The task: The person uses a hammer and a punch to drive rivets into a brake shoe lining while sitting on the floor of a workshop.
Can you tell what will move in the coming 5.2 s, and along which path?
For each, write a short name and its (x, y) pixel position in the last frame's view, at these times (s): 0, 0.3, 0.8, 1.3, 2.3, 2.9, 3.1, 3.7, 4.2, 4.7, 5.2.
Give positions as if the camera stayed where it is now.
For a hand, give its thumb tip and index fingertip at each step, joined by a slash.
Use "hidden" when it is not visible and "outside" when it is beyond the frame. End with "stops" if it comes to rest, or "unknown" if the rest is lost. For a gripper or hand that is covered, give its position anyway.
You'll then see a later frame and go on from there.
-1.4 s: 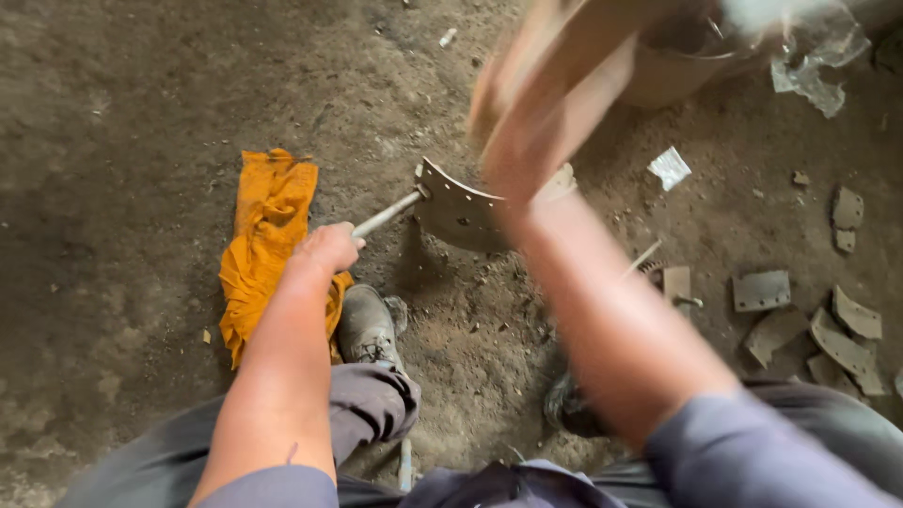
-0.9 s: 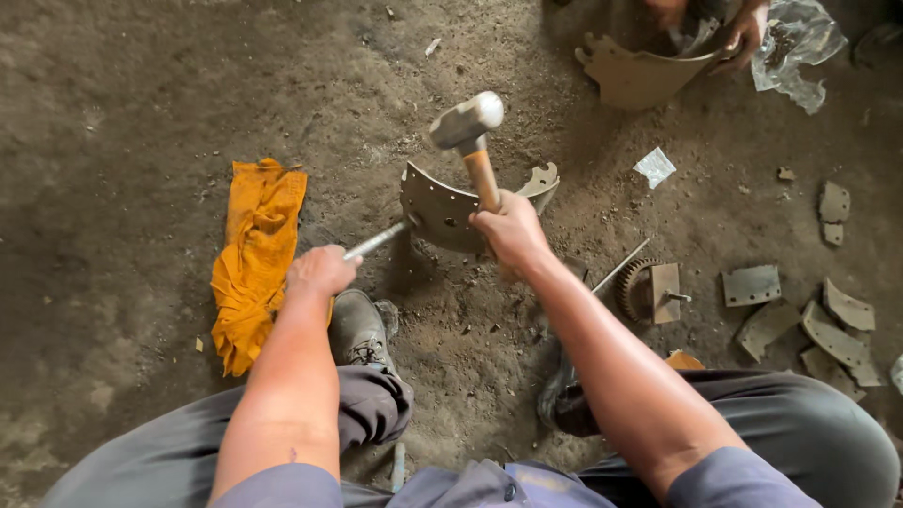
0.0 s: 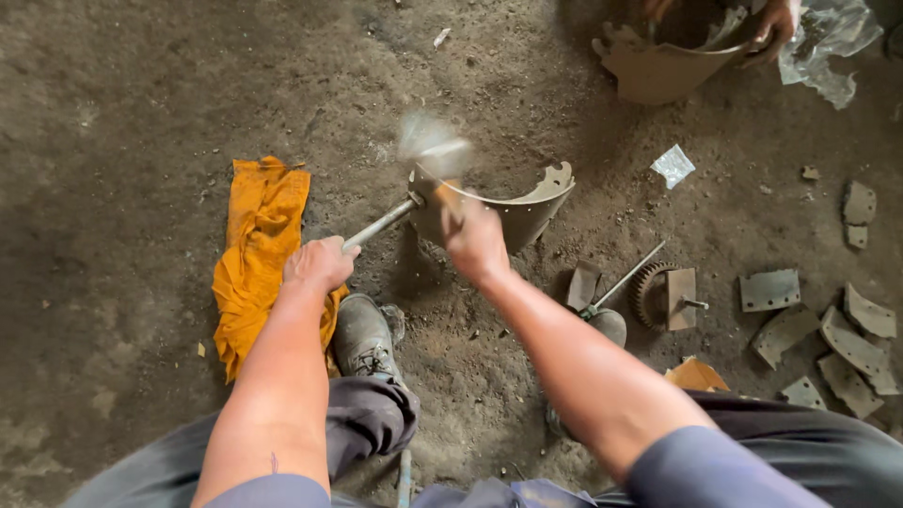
hammer with wooden handle: (439, 167) (473, 286) (553, 300) (550, 313) (544, 319) (545, 315) (542, 316) (536, 311) (557, 325) (551, 276) (799, 121)
long metal punch rod: (377, 226) (385, 254) (454, 283) (486, 366) (486, 366) (486, 366) (486, 366) (474, 348) (492, 304) (499, 292) (495, 289)
curved metal brake shoe: (499, 217) (499, 217) (499, 217) (499, 217) (480, 217) (479, 205) (469, 202) stops
left hand: (357, 246)/(344, 251) (374, 268)/(356, 270) (420, 298)/(409, 286) (467, 206)/(461, 240) (442, 169)/(426, 164) (448, 155)/(426, 170) (461, 290)/(444, 289) (454, 388)/(437, 379) (474, 312)/(448, 317) (489, 312)/(469, 316) (487, 317)/(471, 324)
right hand: (450, 207)/(449, 203) (490, 326)/(501, 323) (552, 321)/(551, 316) (557, 346)/(560, 343) (540, 344)/(542, 343) (541, 345)/(545, 343) (544, 344)/(548, 340) (554, 345)/(573, 351) (569, 341)/(580, 346) (560, 332)/(558, 335) (737, 180)/(718, 161)

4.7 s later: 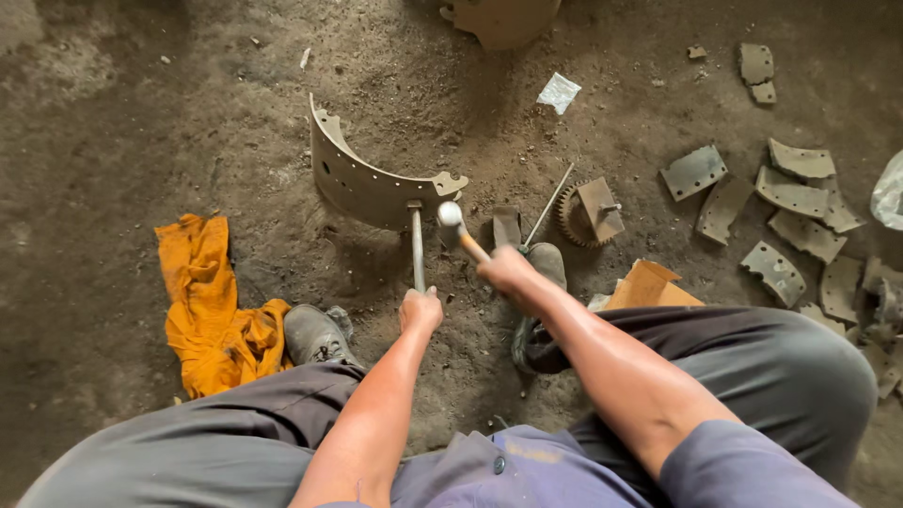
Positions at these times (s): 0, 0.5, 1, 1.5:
hammer with wooden handle: (460, 231) (479, 20) (513, 215) (471, 208)
long metal punch rod: (418, 260) (413, 259) (428, 276) (409, 266)
left hand: (434, 288)/(423, 298) (434, 292)/(425, 304) (437, 306)/(427, 318) (423, 291)/(416, 306)
right hand: (484, 275)/(487, 280) (465, 79)/(456, 72) (511, 261)/(518, 268) (477, 260)/(481, 264)

